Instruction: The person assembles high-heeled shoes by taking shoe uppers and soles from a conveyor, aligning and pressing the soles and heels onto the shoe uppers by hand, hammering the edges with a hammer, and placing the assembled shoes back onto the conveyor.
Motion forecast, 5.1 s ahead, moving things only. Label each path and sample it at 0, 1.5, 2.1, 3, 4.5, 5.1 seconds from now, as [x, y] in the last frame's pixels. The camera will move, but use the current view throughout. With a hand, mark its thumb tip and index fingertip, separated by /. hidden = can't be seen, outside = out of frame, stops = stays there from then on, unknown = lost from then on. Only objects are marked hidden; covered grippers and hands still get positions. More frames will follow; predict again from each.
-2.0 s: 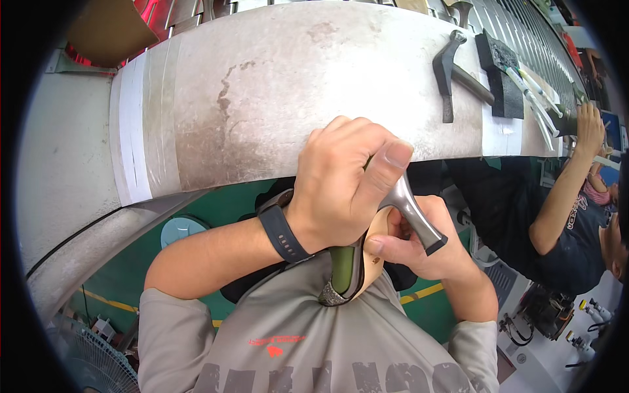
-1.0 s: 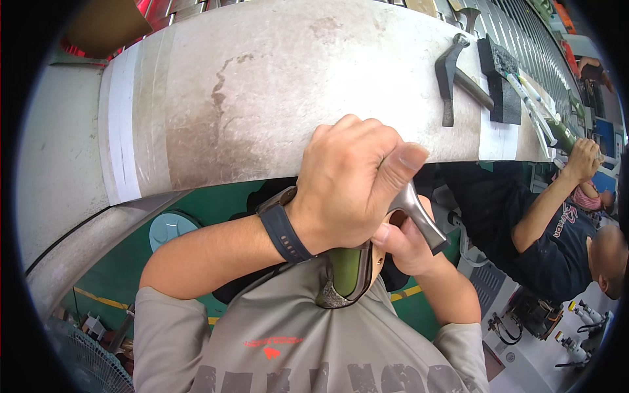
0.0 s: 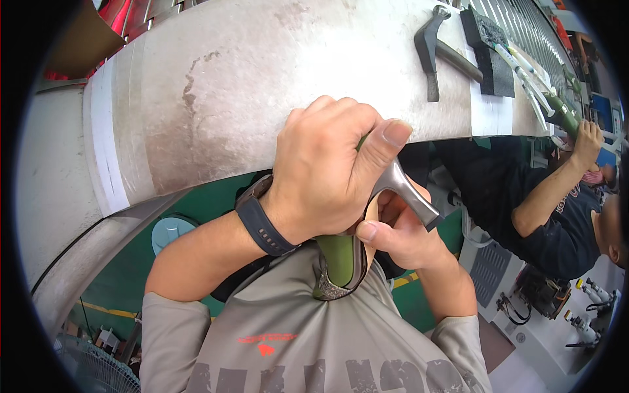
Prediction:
green high-heeled shoe with silver heel: [352, 236] [246, 72] [233, 19] [265, 40] [302, 43] [306, 54]
left hand: [401, 125]/[373, 134] [249, 143]/[207, 70] outside outside/[271, 3] [331, 2]/[280, 26] outside/[288, 28]
right hand: [359, 225]/[353, 177] [307, 67]/outside outside/[281, 72] [297, 50]/[293, 53] [284, 107]/[276, 79] [301, 72]/[282, 73]

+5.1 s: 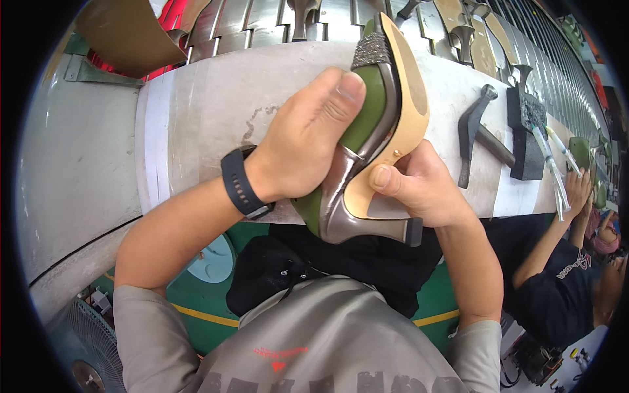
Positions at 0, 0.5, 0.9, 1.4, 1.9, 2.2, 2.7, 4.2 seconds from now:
green high-heeled shoe with silver heel: [374, 142] [379, 134] [381, 136] [367, 141] [370, 137] [385, 141] [400, 158] [389, 159]
cobbler's hammer: [477, 132] [477, 132] [477, 132] [477, 132] [477, 132] [478, 138] [499, 212] [491, 214]
left hand: [357, 73]/[361, 104] [414, 125]/[346, 104] [411, 107]/[352, 100] [372, 172]/[393, 93] [372, 162]/[385, 91] [397, 170]/[422, 77] [397, 174]/[453, 93] [385, 181]/[433, 84]
right hand: [368, 164]/[349, 145] [370, 165]/[355, 156] [354, 168]/[352, 144] [412, 156]/[456, 97] [394, 151]/[425, 71] [480, 147]/[488, 114] [470, 192]/[467, 167] [441, 189]/[456, 148]

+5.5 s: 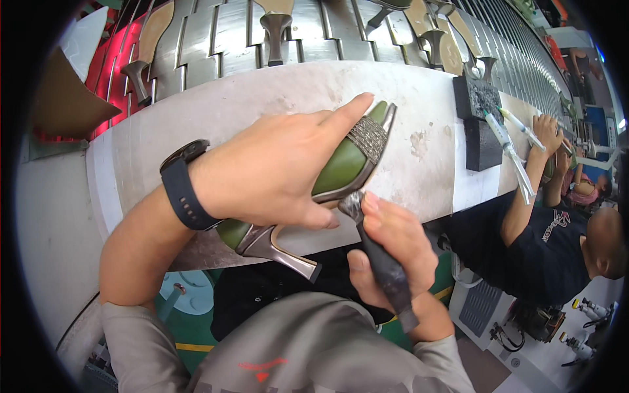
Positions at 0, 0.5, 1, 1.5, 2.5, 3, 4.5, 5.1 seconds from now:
green high-heeled shoe with silver heel: [324, 182] [316, 186] [309, 185] [304, 184] [313, 194] [318, 189] [230, 186] [226, 188]
cobbler's hammer: [383, 260] [374, 272] [374, 275] [330, 287] [459, 245] [464, 169] [376, 321] [365, 274]
left hand: [324, 199]/[370, 94] [319, 199]/[350, 107] [327, 183]/[317, 145] [324, 178]/[317, 144] [344, 204]/[337, 114] [329, 212]/[334, 126] [304, 273]/[280, 248] [287, 263]/[242, 224]
right hand: [345, 242]/[363, 214] [341, 246]/[355, 216] [351, 243]/[362, 219] [300, 265]/[306, 235] [432, 241]/[448, 199] [414, 162]/[411, 138] [332, 296]/[332, 270] [354, 253]/[332, 225]

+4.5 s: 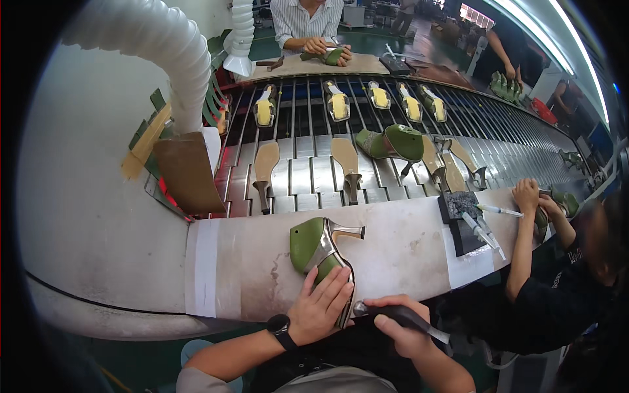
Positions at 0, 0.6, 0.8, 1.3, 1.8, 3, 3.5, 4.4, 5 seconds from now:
green high-heeled shoe with silver heel: [326, 260] [322, 262] [322, 266] [321, 267] [321, 266] [322, 266] [317, 266] [313, 269] [310, 271]
cobbler's hammer: [401, 316] [395, 301] [397, 296] [405, 294] [389, 351] [393, 260] [370, 233] [365, 232] [410, 286]
left hand: [358, 322]/[352, 284] [347, 316]/[335, 271] [348, 317]/[335, 276] [340, 306]/[337, 281] [335, 301]/[339, 282] [322, 304]/[315, 218] [317, 300]/[313, 216] [311, 303]/[307, 216] [315, 319]/[336, 266]
right hand: [377, 316]/[376, 299] [388, 292]/[376, 283] [393, 288]/[378, 279] [367, 300]/[364, 283] [353, 340]/[351, 321] [365, 261]/[361, 256] [371, 213]/[362, 212] [347, 201]/[344, 215] [428, 264]/[413, 265]

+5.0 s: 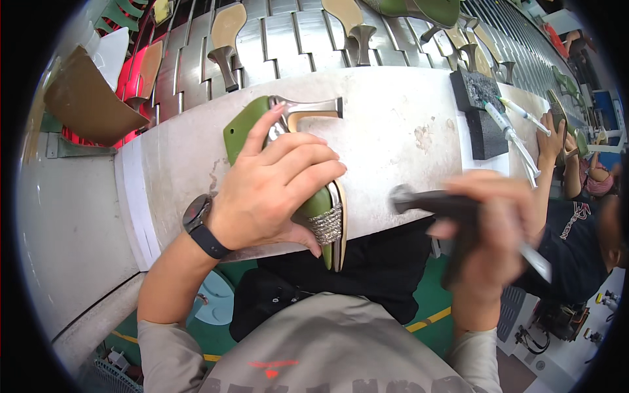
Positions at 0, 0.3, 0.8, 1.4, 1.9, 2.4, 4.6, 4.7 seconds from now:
green high-heeled shoe with silver heel: [300, 172] [305, 176] [292, 176] [284, 168] outside [301, 8] stops
cobbler's hammer: [460, 211] [424, 200] [421, 199] [404, 152] [411, 146] stops
shoe upper on green last: hidden hidden hidden outside outside outside [248, 140] [246, 134]
tan sole with heel: [493, 51] [493, 51] [493, 51] [493, 51] [493, 51] [493, 51] [302, 172] [296, 166]
left hand: [313, 245]/[341, 165] [316, 238]/[337, 163] [308, 233]/[322, 158] [305, 213]/[293, 127] [329, 117]/[327, 98] [346, 150]/[348, 132] [239, 184]/[174, 147] [235, 177]/[165, 141]
right hand: [512, 196]/[482, 188] [433, 170]/[407, 169] [450, 173]/[409, 166] [408, 169]/[405, 117] [287, 7]/outside [437, 25]/[450, 20] [281, 153]/[256, 170] [282, 144]/[257, 161]

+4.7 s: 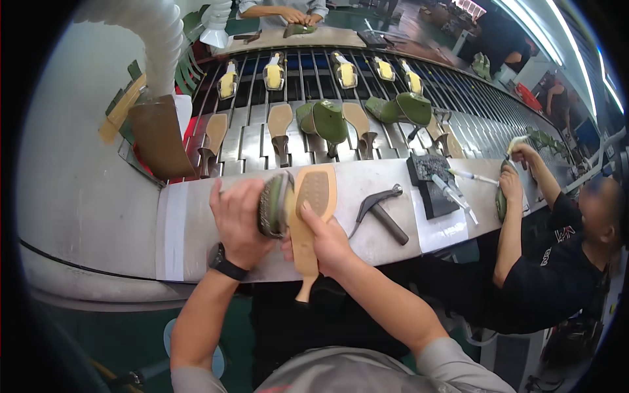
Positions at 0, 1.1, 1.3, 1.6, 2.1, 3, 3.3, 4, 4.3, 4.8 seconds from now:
shoe upper on green last: [271, 204] [244, 205] [253, 198] [252, 195] [253, 194] [306, 220] [301, 247] [307, 254] [311, 256] [320, 234]
tan sole with heel: [311, 224] [342, 188] [348, 193] [361, 279] [353, 232] [309, 287] [303, 287] [301, 287] [301, 287] [318, 238]
left hand: [285, 210]/[262, 177] [204, 198]/[242, 162] [221, 171]/[252, 153] [210, 166]/[237, 149] [207, 165]/[236, 149] [244, 231]/[275, 190] [240, 283]/[273, 205] [264, 293]/[276, 215] [264, 295]/[273, 216] [219, 164]/[283, 155]
right hand: [310, 200]/[291, 212] [335, 199]/[337, 203] [351, 235]/[354, 232] [386, 290]/[364, 279] [339, 240]/[331, 239] [291, 298]/[275, 293] [287, 298]/[271, 296] [284, 299]/[272, 305] [281, 300]/[272, 307] [296, 237]/[273, 250]

